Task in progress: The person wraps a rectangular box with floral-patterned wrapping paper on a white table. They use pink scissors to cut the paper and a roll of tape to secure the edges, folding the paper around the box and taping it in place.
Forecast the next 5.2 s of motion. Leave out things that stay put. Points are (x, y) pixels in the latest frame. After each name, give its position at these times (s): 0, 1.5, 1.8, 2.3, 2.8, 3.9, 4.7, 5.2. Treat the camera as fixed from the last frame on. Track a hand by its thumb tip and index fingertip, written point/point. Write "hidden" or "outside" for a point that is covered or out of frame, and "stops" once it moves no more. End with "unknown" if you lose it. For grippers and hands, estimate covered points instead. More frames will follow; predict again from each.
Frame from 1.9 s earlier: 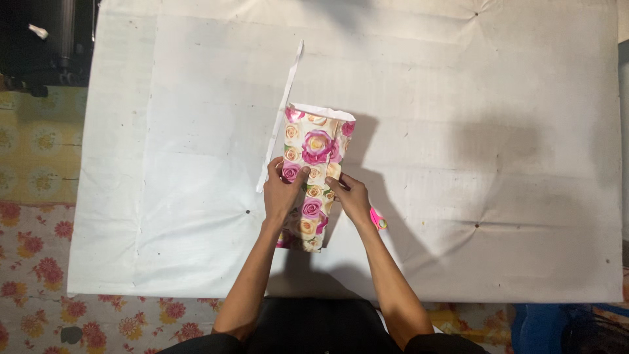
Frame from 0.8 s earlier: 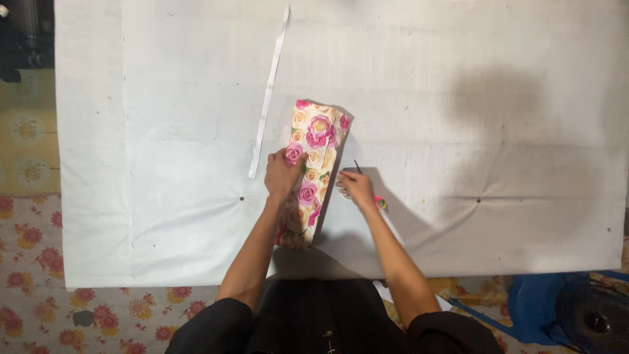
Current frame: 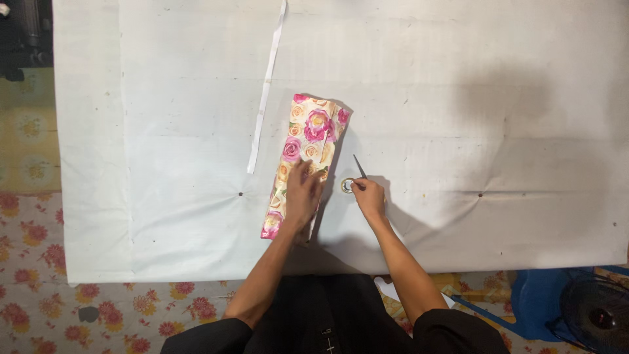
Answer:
box wrapped in floral paper: (306, 168) (309, 177) (306, 180) (304, 184) (302, 192) (302, 190) stops
small yellow tape roll: (348, 185) (347, 156) (346, 156) (350, 151) (352, 143) (339, 159) (345, 163) (338, 172)
left hand: (321, 185)/(322, 174) (322, 141)/(325, 130) (319, 139)/(325, 131) (320, 127)/(326, 120) (322, 128)/(330, 129) (324, 126)/(323, 127) (325, 123)/(324, 126) (346, 129)/(329, 129)
right hand: (352, 183)/(354, 180) (342, 143)/(335, 150) (337, 144)/(333, 150) (339, 148)/(336, 150) (337, 141)/(339, 143) (323, 159)/(329, 160) (331, 162)/(331, 165) (324, 169)/(325, 170)

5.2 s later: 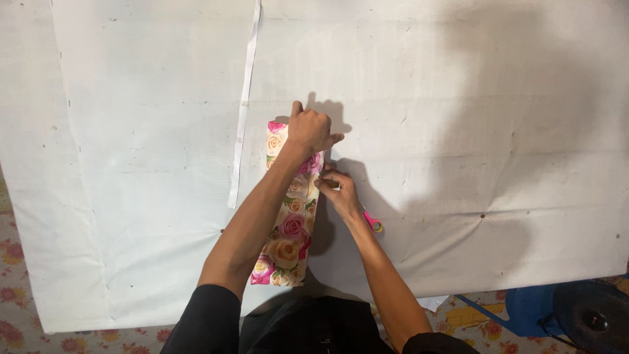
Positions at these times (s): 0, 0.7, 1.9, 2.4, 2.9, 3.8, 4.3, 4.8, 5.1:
small yellow tape roll: (331, 184) (324, 191) (325, 202) (331, 195) (326, 168) (312, 164) (314, 168) stops
left hand: (340, 138)/(321, 137) (329, 130)/(316, 133) (316, 130)/(312, 131) (323, 125)/(307, 131) (309, 138)/(301, 132) (309, 134)/(307, 127) (309, 132)/(305, 127) (309, 131)/(306, 123) (302, 141)/(298, 116)
right hand: (316, 182)/(317, 182) (308, 192)/(315, 189) (311, 197)/(317, 197) (314, 193)/(319, 191) (310, 171)/(314, 168) (301, 166)/(311, 166) (306, 171)/(310, 155) (319, 172)/(309, 164) (319, 173)/(318, 157)

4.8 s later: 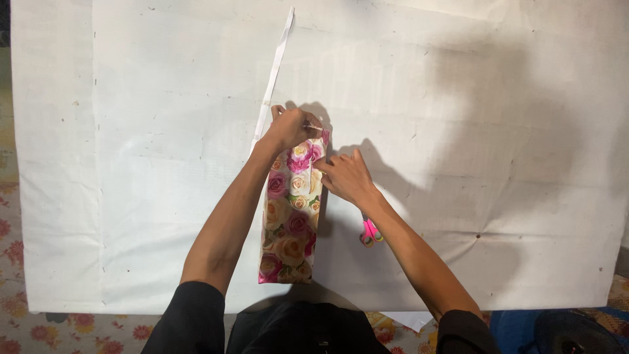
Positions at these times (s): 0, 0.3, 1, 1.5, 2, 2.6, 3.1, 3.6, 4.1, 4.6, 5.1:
box wrapped in floral paper: (293, 205) (292, 204) (293, 204) (297, 196) (295, 194) stops
pink scissors: (368, 227) (368, 227) (368, 227) (367, 217) (327, 206) (324, 200) (326, 197) (327, 202) (331, 207) (359, 200) (364, 202)
small yellow tape roll: (324, 175) (324, 172) (330, 169) (334, 158) (334, 158) (336, 155) (336, 153) (338, 154) (349, 152) (348, 180) (347, 194)
left hand: (320, 136)/(317, 129) (313, 145)/(313, 120) (311, 165)/(313, 133) (311, 169)/(316, 154) (318, 154)/(322, 142) (327, 158)/(328, 153) (329, 157)/(330, 152) (328, 157)/(332, 153) (343, 159)/(342, 147) (344, 184)/(334, 183) (340, 178)/(343, 160)
right hand: (326, 176)/(317, 168) (326, 177)/(327, 162) (335, 181)/(343, 163) (364, 225)/(371, 213) (322, 217)/(324, 201) (314, 212)/(324, 193) (317, 208)/(326, 189) (318, 211)/(327, 191) (315, 213)/(327, 196) (344, 212)/(360, 194) (349, 193)/(358, 181)

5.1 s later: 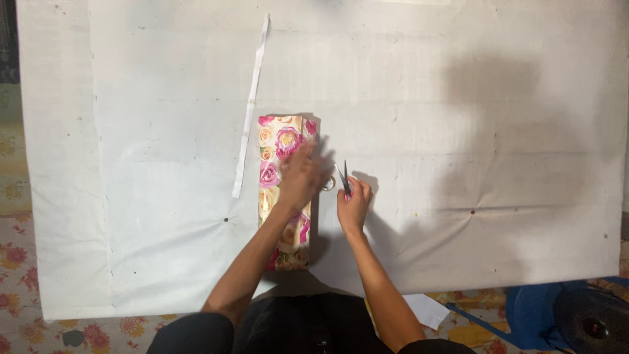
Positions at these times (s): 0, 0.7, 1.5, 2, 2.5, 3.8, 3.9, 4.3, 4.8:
box wrapped in floral paper: (286, 192) (286, 187) (306, 200) (309, 223) (312, 242) (306, 232) (305, 228) (306, 209) (315, 191)
pink scissors: (347, 189) (353, 208) stops
left hand: (327, 173)/(329, 156) (265, 165)/(256, 155) (266, 222)/(264, 192) (249, 243)/(262, 205) (276, 228)/(265, 227) (250, 231)/(254, 231) (232, 224)/(244, 221) (273, 228)/(264, 214) (282, 205)/(268, 185)
right hand: (342, 190)/(349, 178) (310, 168)/(315, 161) (331, 220)/(339, 203) (360, 229)/(354, 214) (351, 228)/(369, 217) (375, 214)/(368, 210) (370, 205)/(362, 198) (340, 201)/(336, 187) (347, 196)/(344, 188)

